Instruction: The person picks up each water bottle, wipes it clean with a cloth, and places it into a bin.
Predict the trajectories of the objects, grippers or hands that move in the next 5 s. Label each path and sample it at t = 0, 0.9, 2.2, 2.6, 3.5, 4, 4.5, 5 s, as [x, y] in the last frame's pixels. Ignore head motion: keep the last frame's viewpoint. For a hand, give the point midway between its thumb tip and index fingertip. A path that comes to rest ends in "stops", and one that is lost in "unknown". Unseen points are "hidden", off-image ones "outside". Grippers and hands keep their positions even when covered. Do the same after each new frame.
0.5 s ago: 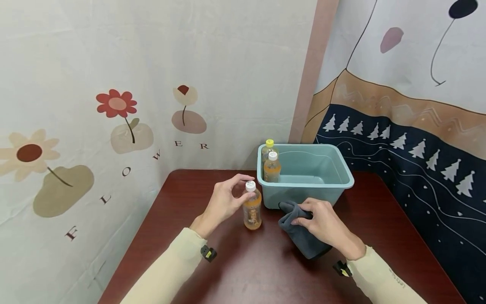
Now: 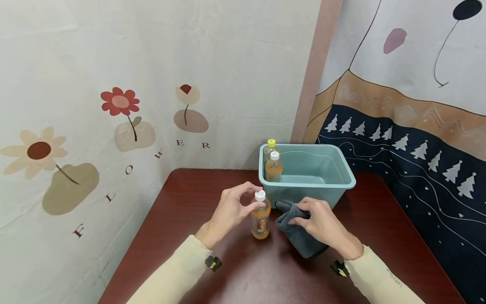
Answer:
white-capped bottle of amber drink: [260, 219] [264, 224] [264, 224] [264, 224] [263, 224] [261, 228] [260, 229] [264, 225]
dark gray cloth: [299, 235] [288, 226] [284, 242] [285, 249] [287, 239] [282, 227] [280, 234] [284, 243]
right hand: [282, 217] [271, 208] [269, 227] [275, 237] [270, 220] [263, 210] [263, 214] [267, 224]

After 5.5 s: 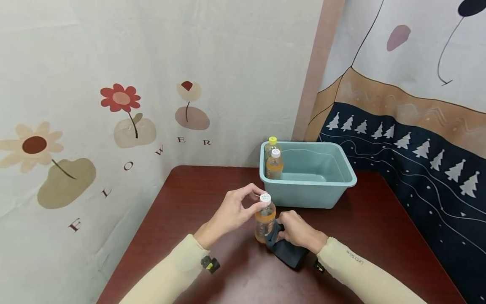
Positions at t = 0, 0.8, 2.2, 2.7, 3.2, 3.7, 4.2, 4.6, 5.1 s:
dark gray cloth: [284, 249] [286, 238] [284, 234] [284, 244] [285, 249] [285, 243] [287, 231] [285, 226] [289, 224]
right hand: [269, 235] [269, 218] [267, 215] [269, 231] [270, 233] [267, 227] [268, 210] [265, 206] [272, 204]

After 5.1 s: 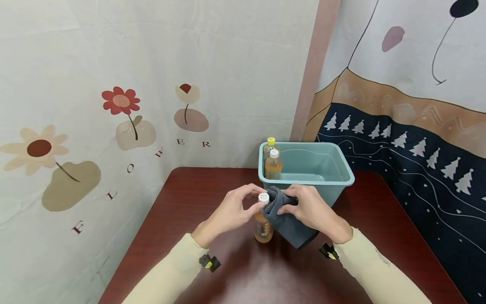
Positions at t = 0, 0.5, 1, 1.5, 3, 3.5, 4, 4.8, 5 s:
dark gray cloth: [288, 223] [294, 220] [283, 225] [282, 230] [284, 248] [285, 239] [282, 230] [282, 234] [283, 238]
right hand: [270, 204] [278, 201] [264, 205] [264, 209] [269, 232] [267, 218] [263, 207] [265, 213] [266, 219]

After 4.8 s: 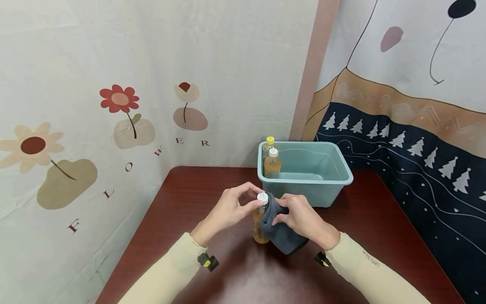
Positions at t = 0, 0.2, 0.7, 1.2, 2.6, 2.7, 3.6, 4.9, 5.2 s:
dark gray cloth: [281, 233] [282, 237] [282, 248] [283, 246] [282, 228] [282, 230] [281, 249] [283, 226] [282, 226]
right hand: [264, 212] [265, 218] [267, 234] [268, 230] [263, 210] [264, 211] [267, 234] [263, 207] [262, 206]

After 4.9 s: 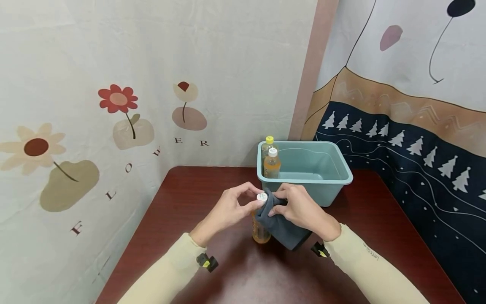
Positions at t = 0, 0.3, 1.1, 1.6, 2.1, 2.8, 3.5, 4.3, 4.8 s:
dark gray cloth: [283, 226] [282, 226] [288, 225] [290, 226] [285, 225] [283, 237] [282, 249] [285, 229] [282, 225]
right hand: [262, 207] [262, 206] [273, 206] [272, 207] [266, 204] [267, 219] [267, 234] [265, 210] [262, 208]

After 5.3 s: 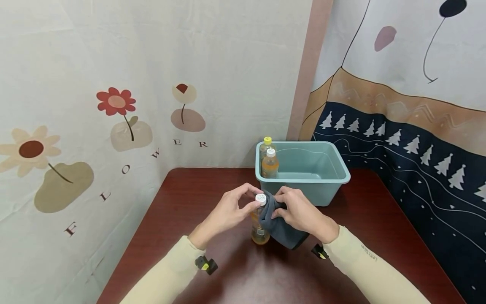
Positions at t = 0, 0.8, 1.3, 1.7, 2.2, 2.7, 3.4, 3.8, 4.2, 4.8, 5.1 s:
dark gray cloth: [282, 228] [282, 247] [283, 244] [285, 233] [281, 225] [281, 226] [283, 240] [282, 248] [284, 246] [286, 230] [285, 226]
right hand: [264, 211] [267, 231] [268, 228] [267, 216] [260, 207] [262, 208] [266, 224] [267, 232] [267, 231] [266, 210] [263, 207]

